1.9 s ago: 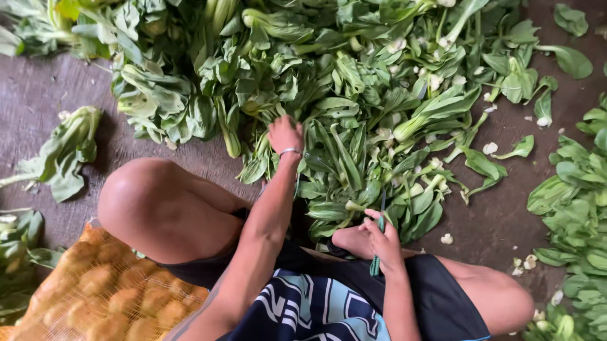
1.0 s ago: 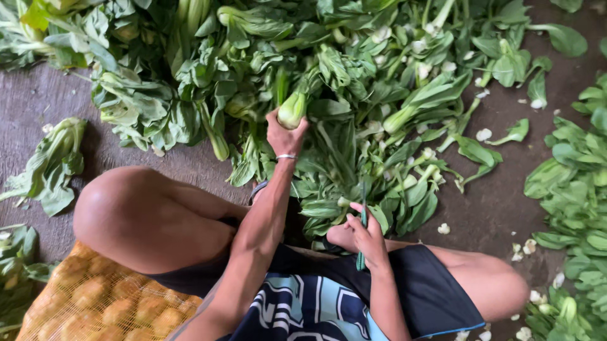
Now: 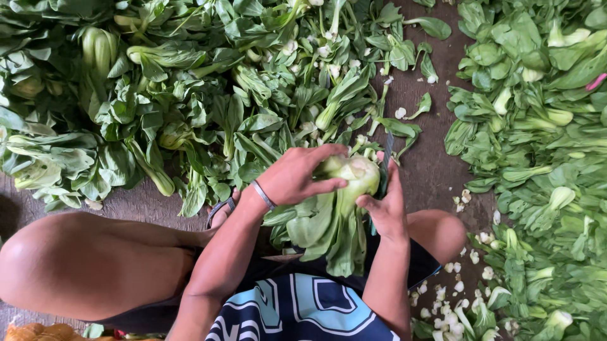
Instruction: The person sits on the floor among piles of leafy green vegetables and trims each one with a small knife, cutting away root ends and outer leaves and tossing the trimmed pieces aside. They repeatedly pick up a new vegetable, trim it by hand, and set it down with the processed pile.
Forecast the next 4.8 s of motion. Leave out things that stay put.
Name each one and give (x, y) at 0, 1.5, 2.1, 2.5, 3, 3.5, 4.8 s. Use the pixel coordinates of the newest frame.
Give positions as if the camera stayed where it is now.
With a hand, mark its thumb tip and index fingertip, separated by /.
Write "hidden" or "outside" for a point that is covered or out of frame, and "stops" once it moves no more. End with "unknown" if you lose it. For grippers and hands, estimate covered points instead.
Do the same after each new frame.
small knife with teal handle: (384, 172) (362, 176) (363, 174) (368, 172) (361, 175) (392, 161) (356, 195)
large bok choy with thick pale base: (345, 194) (337, 202) (326, 171) (325, 166) (330, 170) (334, 191) (335, 178)
left hand: (343, 186)/(344, 150) (306, 152)/(312, 132) (341, 176)/(345, 151) (340, 178)/(336, 144) (337, 195)/(341, 173) (333, 215)/(346, 177) (339, 205)/(344, 174)
right hand: (362, 203)/(380, 155) (351, 194)/(354, 161) (347, 175)/(347, 163) (368, 173)/(374, 171) (358, 177)/(370, 172) (395, 158)/(398, 162) (353, 195)/(368, 195)

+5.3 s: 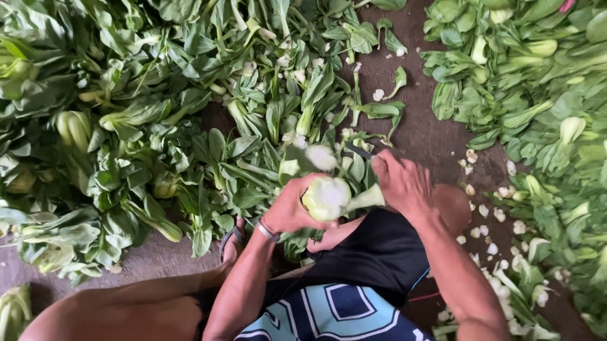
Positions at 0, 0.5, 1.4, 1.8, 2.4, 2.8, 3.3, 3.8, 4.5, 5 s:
small knife with teal handle: (370, 157) (346, 181) (341, 189) (338, 195) (334, 206) (335, 208) (351, 177) (349, 183) (393, 155) (423, 136)
large bok choy with thick pale base: (325, 199) (327, 182) (310, 174) (314, 184) (309, 185) (309, 191) (311, 182) (305, 185) (373, 175) hidden
left hand: (331, 226)/(330, 181) (328, 196)/(317, 160) (328, 190)/(298, 157) (331, 194)/(306, 168) (327, 193)/(296, 167) (327, 198)/(298, 175) (332, 191)/(304, 163) (316, 200)/(308, 151) (256, 166)/(242, 158) (242, 168)/(212, 157)
right hand: (372, 163)/(378, 164) (321, 199)/(339, 163) (331, 194)/(347, 185) (328, 202)/(346, 189) (322, 213)/(342, 199) (326, 207)/(347, 199) (348, 181)/(352, 183) (327, 202)/(334, 166) (431, 148)/(404, 151) (408, 139)/(405, 129)

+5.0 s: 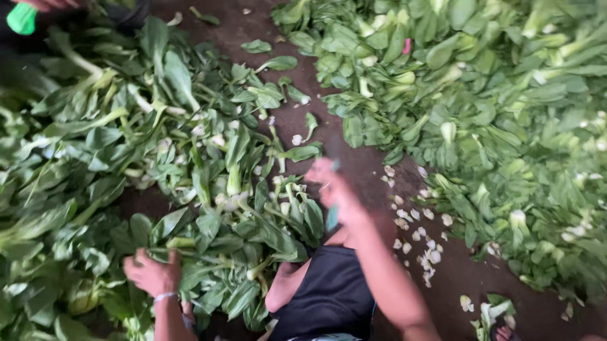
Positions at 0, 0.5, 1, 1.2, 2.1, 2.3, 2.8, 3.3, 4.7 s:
small knife with teal handle: (334, 170) (279, 228) (281, 235) (280, 238) (263, 215) (260, 222) (264, 230) (280, 216) hidden
slender bok choy with long stalks: outside outside outside outside (194, 228) (230, 228) (241, 234) (242, 247) (300, 234)
left hand: (176, 247)/(138, 245) (127, 288)/(70, 320) (106, 323)/outside (107, 334)/outside (186, 208)/(182, 194) (238, 228)/(233, 207) (251, 244)/(252, 222) (254, 259)/(253, 236) (155, 262)/(149, 270)
right hand: (322, 177)/(319, 168) (269, 232)/(265, 230) (270, 240)/(267, 239) (269, 243)/(268, 242) (260, 220)/(258, 212) (254, 226)/(259, 215) (255, 237)/(263, 222) (278, 218)/(284, 215) (320, 217)/(322, 208)

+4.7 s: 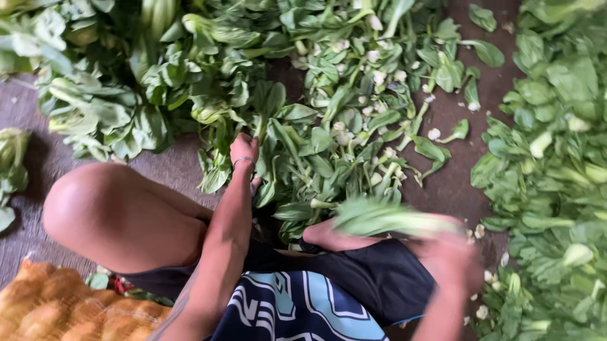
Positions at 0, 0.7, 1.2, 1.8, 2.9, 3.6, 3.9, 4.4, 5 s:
small knife with teal handle: hidden (442, 220) (401, 197) (430, 204) (405, 193) (486, 233) (486, 233) (398, 204) (389, 198)
small thin bok choy: (258, 133) (281, 106) (369, 157) (385, 182) (381, 181) (438, 198) hidden hidden hidden
bok choy with knobbly yellowish base: (209, 112) (209, 112) (209, 112) (209, 112) (209, 112) (209, 112) (209, 112) (206, 114) (307, 91)
left hand: (262, 134)/(253, 135) (285, 108)/(276, 97) (376, 167)/(378, 146) (382, 180)/(388, 174) (378, 175)/(386, 175) (355, 158)/(354, 143) (195, 115)/(197, 117) (216, 127)/(193, 105) (311, 110)/(287, 76)
right hand: (425, 226)/(430, 219) (428, 208)/(443, 197) (396, 198)/(400, 185) (401, 192)/(406, 184) (392, 197)/(402, 186) (468, 205)/(467, 198) (494, 216)/(505, 209) (387, 197)/(389, 187) (379, 190)/(375, 184)

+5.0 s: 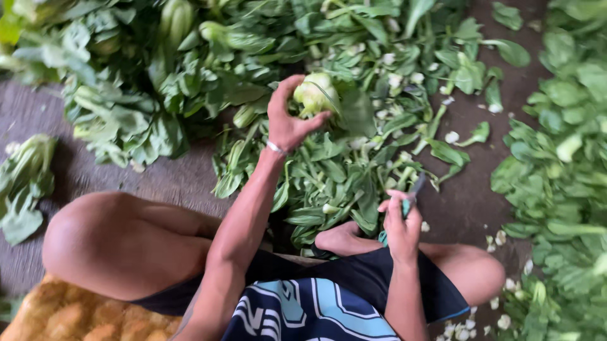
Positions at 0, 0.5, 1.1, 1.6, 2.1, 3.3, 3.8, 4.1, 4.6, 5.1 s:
small knife with teal handle: (406, 206) (451, 226) (435, 220) (476, 207) (429, 212) (424, 186) (444, 207) (455, 217) (470, 232) (420, 206)
bok choy with knobbly yellowish base: (321, 98) (401, 175) (404, 197) (389, 226) (407, 209) (388, 193) (361, 212) hidden hidden hidden
bok choy with round pale green base: (249, 114) (249, 114) (249, 114) (249, 114) (249, 114) (249, 114) (249, 114) (249, 114) (255, 115) (341, 106)
left hand: (325, 115)/(301, 82) (397, 188)/(399, 150) (385, 209)/(405, 171) (368, 232)/(399, 200) (399, 213)/(417, 188) (381, 213)/(390, 193) (333, 147)/(327, 131) (230, 108)/(223, 112) (258, 126)/(241, 110) (349, 121)/(334, 90)
right hand: (395, 197)/(391, 191) (441, 225)/(461, 221) (420, 222)/(439, 215) (457, 209)/(466, 205) (390, 219)/(413, 184) (419, 174)/(408, 165) (384, 209)/(398, 198) (567, 224)/(566, 221) (480, 215)/(480, 204) (408, 198)/(399, 187)

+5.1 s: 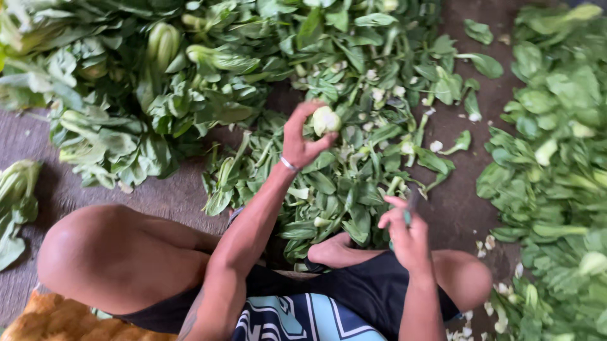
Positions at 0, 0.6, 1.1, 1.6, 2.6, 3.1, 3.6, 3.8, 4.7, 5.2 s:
small knife with teal handle: (407, 216) (417, 229) (413, 231) (414, 223) (423, 214) (411, 214) (467, 233) (490, 240) (409, 211) (414, 210)
bok choy with round pale green base: (325, 123) (385, 199) (382, 204) (378, 207) (386, 214) (366, 232) hidden hidden hidden hidden
small thin bok choy: hidden (227, 175) (227, 175) (227, 175) (227, 175) (227, 175) (227, 175) (223, 184) (378, 187) (381, 196)
left hand: (334, 136)/(318, 108) (381, 214)/(390, 176) (378, 218)/(391, 185) (377, 223)/(389, 190) (387, 219)/(391, 201) (365, 165)/(357, 156) (235, 150)/(222, 147) (241, 170)/(224, 168) (379, 199)/(386, 173) (383, 209)/(390, 186)
right hand: (394, 209)/(386, 198) (407, 228)/(417, 223) (399, 232)/(415, 226) (411, 225)/(424, 224) (386, 220)/(397, 197) (381, 220)/(393, 201) (567, 224)/(564, 211) (490, 219)/(489, 207) (404, 210)/(410, 207) (418, 211)/(422, 209)

